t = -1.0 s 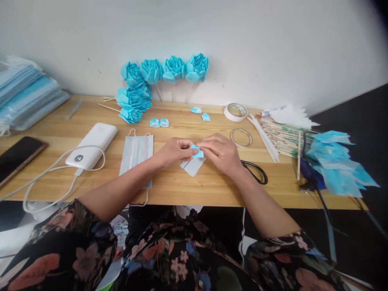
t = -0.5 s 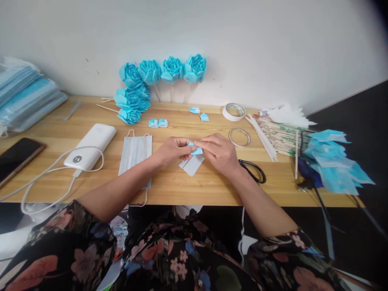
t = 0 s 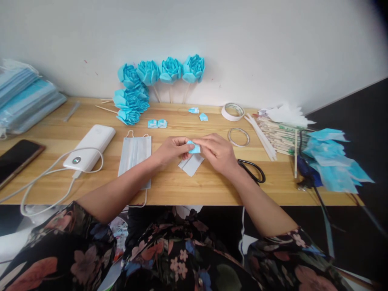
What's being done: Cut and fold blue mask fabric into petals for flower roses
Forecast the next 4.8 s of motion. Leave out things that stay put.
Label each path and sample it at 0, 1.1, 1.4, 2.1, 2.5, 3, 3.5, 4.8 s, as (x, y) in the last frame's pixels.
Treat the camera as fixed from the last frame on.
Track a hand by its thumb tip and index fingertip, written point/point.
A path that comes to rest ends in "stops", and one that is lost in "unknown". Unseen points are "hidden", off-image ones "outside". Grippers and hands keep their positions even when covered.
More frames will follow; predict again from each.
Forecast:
right hand: (203, 143)/(192, 141) (198, 147)/(201, 150) (198, 146)/(201, 150) (230, 160)/(229, 159) (230, 158)/(228, 162) (233, 156)/(231, 159) (227, 145)/(221, 145) (200, 145)/(192, 146)

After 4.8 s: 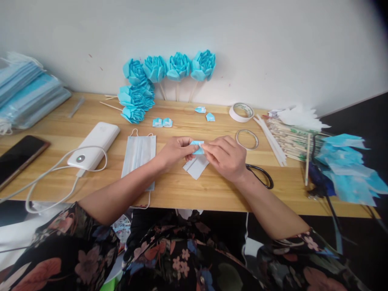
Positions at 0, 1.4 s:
right hand: (207, 148)/(199, 149) (204, 151)/(200, 137)

